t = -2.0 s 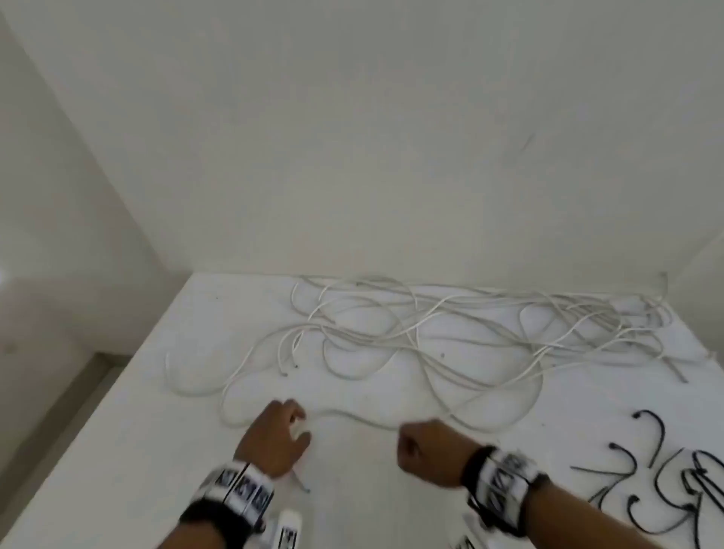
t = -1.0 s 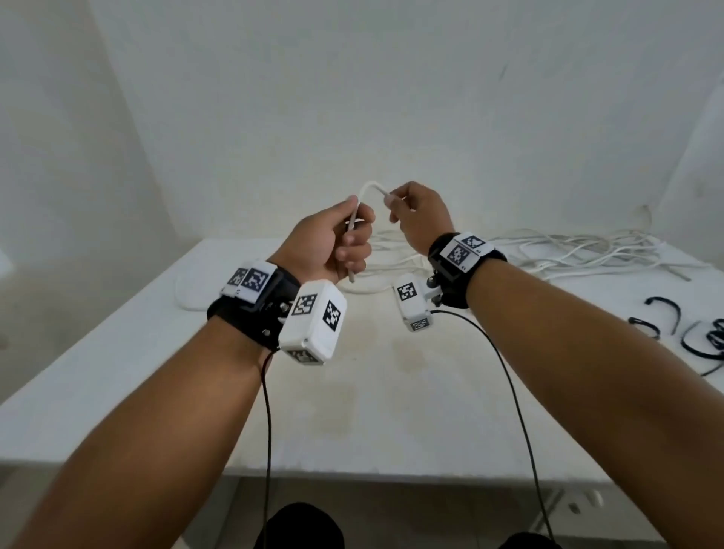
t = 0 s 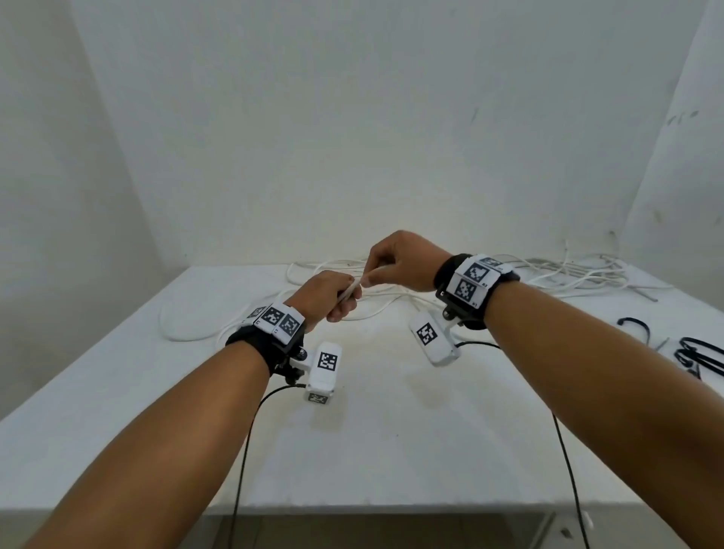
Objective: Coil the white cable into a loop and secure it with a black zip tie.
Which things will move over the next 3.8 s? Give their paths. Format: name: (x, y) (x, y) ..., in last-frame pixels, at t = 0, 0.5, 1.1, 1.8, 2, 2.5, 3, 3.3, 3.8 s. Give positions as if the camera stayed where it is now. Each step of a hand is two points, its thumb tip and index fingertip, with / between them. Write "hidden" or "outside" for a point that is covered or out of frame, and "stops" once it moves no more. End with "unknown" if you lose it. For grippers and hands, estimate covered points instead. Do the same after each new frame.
white cable: (352, 289) (349, 262) (330, 257) (339, 282) (337, 272) (343, 257) (343, 278) (341, 287) (336, 260)
left hand: (347, 284)/(356, 300) (340, 264)/(347, 283) (327, 246)/(333, 239) (336, 266)/(344, 289) (335, 261)/(338, 281) (341, 244)/(357, 235) (338, 290)/(340, 288) (342, 274)/(348, 298) (316, 235)/(327, 255)
right hand: (361, 283)/(370, 282) (353, 255)/(360, 253) (334, 291)/(345, 308) (349, 272)/(355, 270) (347, 264)/(351, 264) (350, 279)/(362, 294) (345, 304)/(353, 302) (348, 282)/(359, 280) (350, 254)/(345, 283)

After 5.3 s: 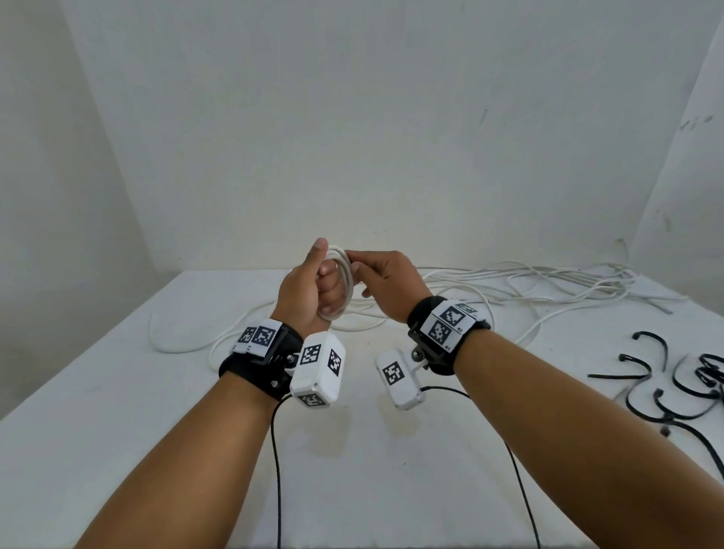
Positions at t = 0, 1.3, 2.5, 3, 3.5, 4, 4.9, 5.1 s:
white cable: (339, 280) (394, 296) (482, 324) (456, 325) (396, 329) (378, 339) (369, 341) (371, 344)
black zip tie: hidden hidden hidden (552, 286) (428, 290) (375, 297) (373, 315) (375, 315)
left hand: (320, 240)/(322, 275) (382, 269)/(388, 279) (470, 294)/(452, 303) (449, 291)/(430, 299) (394, 293)/(373, 302) (377, 303)/(377, 299) (362, 305)/(362, 308) (366, 308)/(366, 312)
right hand: (355, 265)/(337, 255) (402, 280)/(409, 289) (632, 347)/(640, 337) (567, 274)/(560, 278) (438, 279)/(433, 277) (382, 312)/(377, 303) (378, 305)/(379, 319) (378, 311)/(376, 315)

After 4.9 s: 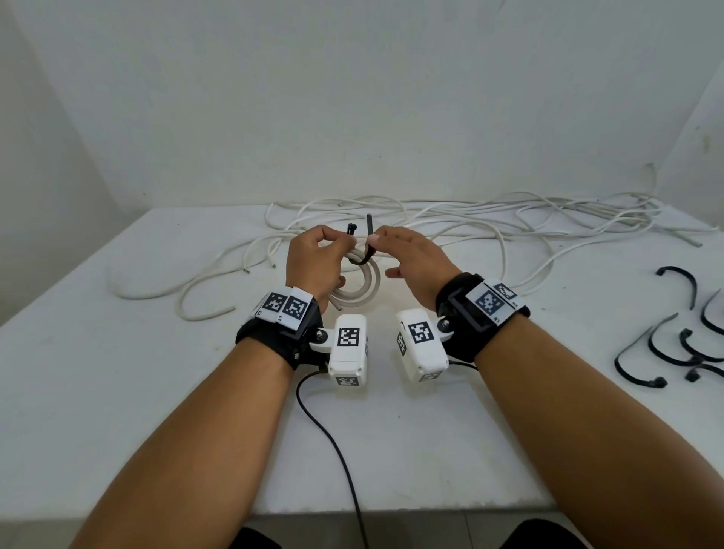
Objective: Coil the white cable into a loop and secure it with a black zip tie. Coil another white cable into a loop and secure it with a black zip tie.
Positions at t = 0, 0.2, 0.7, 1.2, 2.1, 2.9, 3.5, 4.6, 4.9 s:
white cable: (359, 282) (362, 285) (361, 287) (362, 281) (365, 283) (376, 292) (382, 303) (261, 239) (185, 213)
black zip tie: (363, 251) (373, 253) (379, 255) (381, 251) (395, 247) (405, 258) (413, 247) (236, 196) (170, 178)
left hand: (350, 241)/(350, 244) (355, 244)/(355, 248) (358, 246)/(359, 248) (363, 238)/(365, 238) (363, 237)/(367, 234) (378, 248)/(382, 251) (388, 257)/(389, 269) (245, 219)/(264, 213) (189, 216)/(202, 204)
right hand: (369, 240)/(370, 255) (369, 247)/(366, 251) (371, 252)/(368, 259) (379, 245)/(383, 253) (379, 240)/(385, 251) (381, 226)/(381, 241) (387, 221)/(386, 246) (317, 297)/(357, 286) (295, 325)/(358, 267)

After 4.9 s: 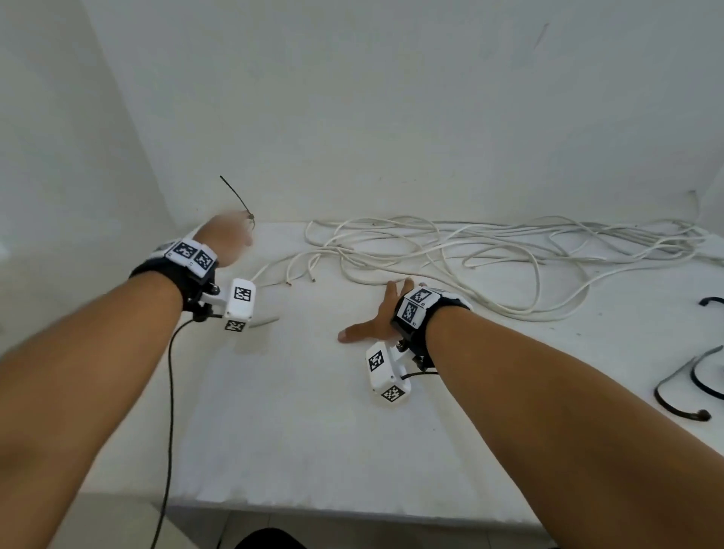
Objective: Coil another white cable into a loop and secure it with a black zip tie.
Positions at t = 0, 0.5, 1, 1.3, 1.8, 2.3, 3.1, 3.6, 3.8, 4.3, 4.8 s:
white cable: (242, 231) (242, 238) (234, 245) (228, 250) stops
black zip tie: (243, 204) (250, 219) (254, 226) (257, 232) stops
white cable: hidden hidden hidden (343, 252) (345, 219) (375, 205) (372, 226) (358, 255) (375, 279) (392, 250) (392, 266)
left hand: (242, 233)/(253, 222) (236, 244)/(245, 234) (293, 226)/(299, 226) (322, 251)/(330, 243) (309, 213)/(314, 216) (340, 197)/(352, 207) (376, 218)/(397, 215) (354, 247)/(361, 230) (371, 274)/(380, 281) (385, 242)/(395, 259) (394, 249)/(410, 244)
right hand: (336, 336)/(393, 285) (339, 337)/(393, 280) (339, 339)/(394, 280) (356, 344)/(399, 281) (357, 344)/(398, 281) (393, 237)/(396, 239) (384, 233)/(372, 243) (367, 285)/(372, 294) (380, 284)/(383, 288) (408, 237)/(404, 239) (401, 267)/(417, 295)

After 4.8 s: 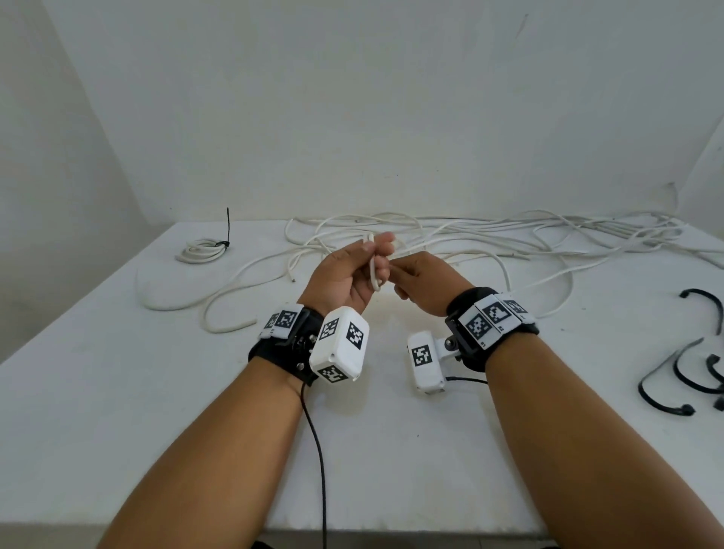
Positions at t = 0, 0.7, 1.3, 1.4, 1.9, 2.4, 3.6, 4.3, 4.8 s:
white cable: (373, 265) (386, 287) (392, 276) (390, 276) (361, 269) (385, 281) (355, 262) (385, 292) (387, 274)
left hand: (374, 247)/(391, 242) (378, 278)/(381, 299) (380, 247)/(390, 278) (376, 244)/(391, 275) (355, 251)/(368, 241) (372, 277)/(381, 295) (349, 231)/(358, 244) (382, 288)/(385, 307) (372, 241)/(377, 268)
right hand: (382, 265)/(399, 295) (378, 299)/(382, 302) (402, 245)/(406, 258) (400, 246)/(407, 275) (374, 309)/(370, 317) (381, 293)/(390, 290) (375, 303)/(373, 306) (385, 292)/(396, 286) (401, 249)/(394, 244)

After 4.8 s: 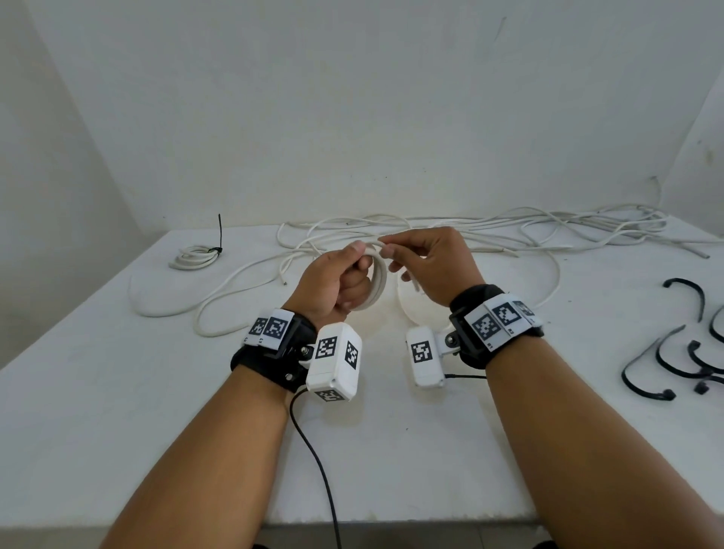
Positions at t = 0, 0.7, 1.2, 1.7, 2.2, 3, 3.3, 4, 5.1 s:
white cable: (373, 273) (374, 276) (358, 280) (367, 299) (372, 279) (522, 296) (557, 305) (524, 286) (388, 305)
black zip tie: hidden hidden hidden hidden hidden hidden (680, 286) (647, 229) (387, 269)
left hand: (357, 241)/(362, 267) (352, 251)/(374, 255) (342, 243)/(345, 254) (363, 266)/(378, 277) (365, 250)/(365, 264) (514, 258)/(512, 273) (551, 268)/(545, 280) (518, 256)/(513, 264) (385, 271)/(381, 277)
right hand: (387, 248)/(379, 243) (383, 259)/(380, 270) (358, 271)/(371, 285) (377, 284)/(386, 293) (383, 261)/(398, 272) (565, 263)/(578, 287) (683, 285)/(701, 288) (660, 241)/(677, 243) (405, 289)/(386, 283)

